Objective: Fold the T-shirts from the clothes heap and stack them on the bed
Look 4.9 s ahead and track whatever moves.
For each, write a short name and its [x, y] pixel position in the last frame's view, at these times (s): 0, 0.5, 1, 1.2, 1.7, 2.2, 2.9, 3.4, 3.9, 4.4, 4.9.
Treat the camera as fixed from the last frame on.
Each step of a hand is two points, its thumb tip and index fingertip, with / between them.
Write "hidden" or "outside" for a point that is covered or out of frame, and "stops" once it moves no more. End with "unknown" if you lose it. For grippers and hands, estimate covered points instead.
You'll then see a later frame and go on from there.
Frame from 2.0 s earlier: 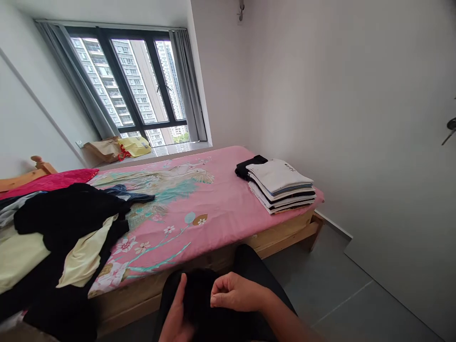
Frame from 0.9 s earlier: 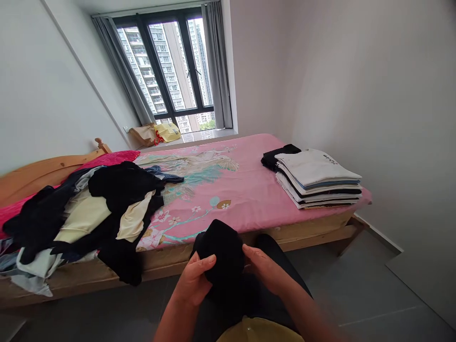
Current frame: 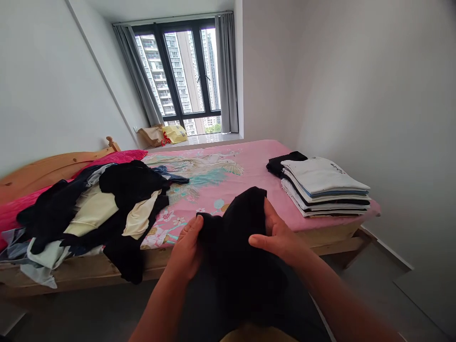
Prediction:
black T-shirt: [239, 249] [223, 257] [233, 249] [240, 260] [237, 263] [239, 265] [231, 253] [247, 268] [254, 275] [234, 193] [238, 250]
left hand: [207, 218]/[213, 222] [168, 182]/[171, 188] [162, 185]/[164, 188] [195, 224]/[190, 222] [210, 286]/[218, 272] [212, 290]/[214, 282] [176, 274]/[182, 261] [163, 279]/[170, 266] [172, 258]/[181, 251] [171, 206]/[176, 197] [199, 294]/[200, 283]
right hand: [249, 245]/[245, 203] [278, 255]/[270, 248] [281, 189]/[279, 190] [267, 218]/[265, 216] [262, 267]/[259, 261] [267, 267]/[267, 256] [291, 253]/[284, 246] [327, 257]/[321, 240] unknown

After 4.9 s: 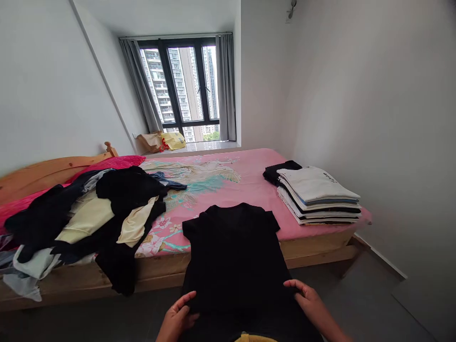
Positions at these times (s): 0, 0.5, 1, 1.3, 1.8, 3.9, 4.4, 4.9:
black T-shirt: [235, 258] [236, 262] [237, 263] [232, 254] [234, 254] hidden [247, 214] [239, 215]
left hand: [195, 305]/[196, 294] [195, 302]/[188, 292] [217, 297]/[212, 284] [278, 282]/[280, 268] [281, 276]/[286, 274] unknown
right hand: [295, 295]/[283, 286] [295, 297]/[285, 288] [290, 286]/[286, 281] [283, 274]/[278, 272] [278, 217]/[278, 221] unknown

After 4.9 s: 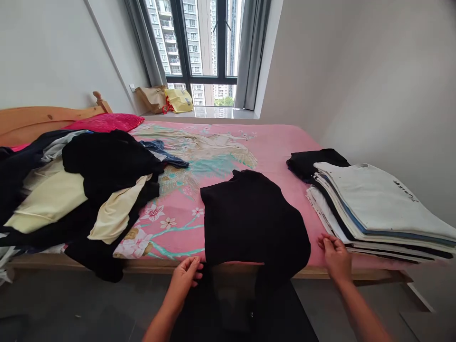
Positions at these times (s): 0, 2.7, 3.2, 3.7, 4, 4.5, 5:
black T-shirt: [253, 223] [256, 147] [248, 194] [251, 207] [251, 216] [250, 216] [252, 212]
left hand: [201, 257]/[202, 261] [209, 156]/[207, 158] [214, 210]/[212, 217] [210, 227]/[205, 236] [209, 243]/[203, 253] [210, 239]/[204, 250] [214, 231]/[206, 244]
right hand: [322, 235]/[323, 234] [315, 152]/[307, 155] [277, 219]/[278, 221] [294, 242]/[299, 248] [301, 250]/[305, 257] [295, 221]/[299, 228] [290, 209]/[284, 206]

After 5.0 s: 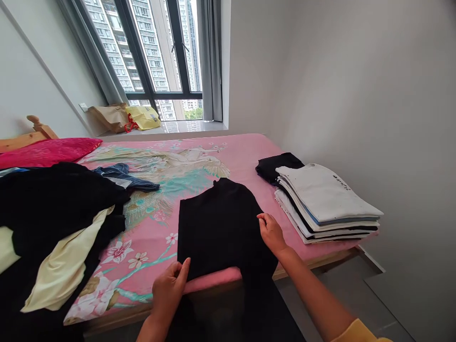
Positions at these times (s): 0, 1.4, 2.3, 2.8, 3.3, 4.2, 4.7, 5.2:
left hand: [190, 261]/[183, 278] [184, 201]/[183, 196] [196, 214]/[198, 206] [192, 213]/[190, 205] [192, 213]/[191, 204] [185, 255]/[194, 242] [172, 265]/[190, 254] [180, 252]/[189, 247]
right hand: [261, 219]/[257, 217] [259, 231]/[259, 217] [259, 231]/[258, 217] [219, 216]/[217, 207] [229, 203]/[231, 194] [272, 237]/[263, 229] [279, 241]/[267, 233] [271, 231]/[265, 230]

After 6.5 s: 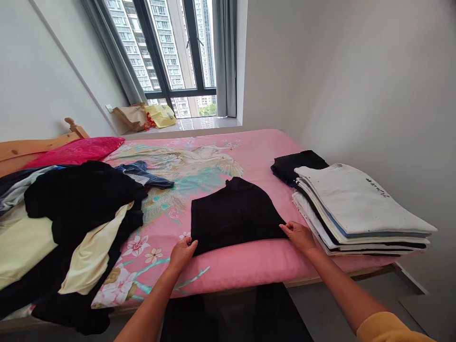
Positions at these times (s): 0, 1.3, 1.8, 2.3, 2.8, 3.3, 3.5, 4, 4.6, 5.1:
black T-shirt: [235, 217] [237, 215] [237, 215] [237, 215] [237, 215] [237, 215] [237, 215] [233, 222] [228, 225] [235, 218]
left hand: [197, 239]/[193, 247] [223, 240]/[234, 239] [219, 245]/[213, 229] [233, 232]/[234, 220] [237, 211]/[241, 210] [225, 215]/[224, 207] [209, 212]/[208, 204] [197, 203]/[198, 196] [196, 203]/[200, 200] [193, 211]/[197, 211]
right hand: [281, 224]/[286, 231] [244, 240]/[236, 238] [271, 241]/[274, 225] [264, 229]/[259, 224] [261, 226]/[257, 218] [254, 210]/[251, 210] [243, 204]/[239, 203] [242, 182]/[243, 177] [237, 186]/[236, 183] [252, 193]/[251, 195]

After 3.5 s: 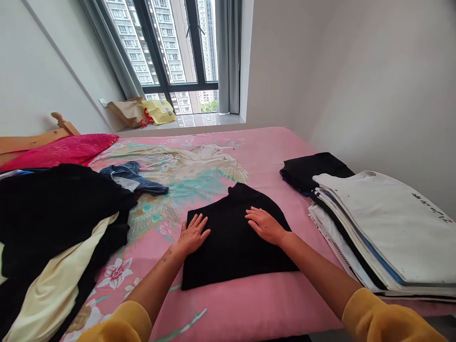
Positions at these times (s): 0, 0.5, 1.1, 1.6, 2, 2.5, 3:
left hand: [208, 229]/[207, 217] [194, 215]/[195, 206] [193, 216]/[198, 211] [188, 230]/[193, 230] [187, 249]/[196, 242] [217, 259]/[223, 249] [266, 259]/[255, 240]
right hand: [251, 222]/[246, 218] [248, 190]/[249, 184] [241, 194]/[241, 190] [263, 209]/[260, 211] [275, 243]/[267, 234] [270, 231]/[267, 228] [278, 235]/[268, 230]

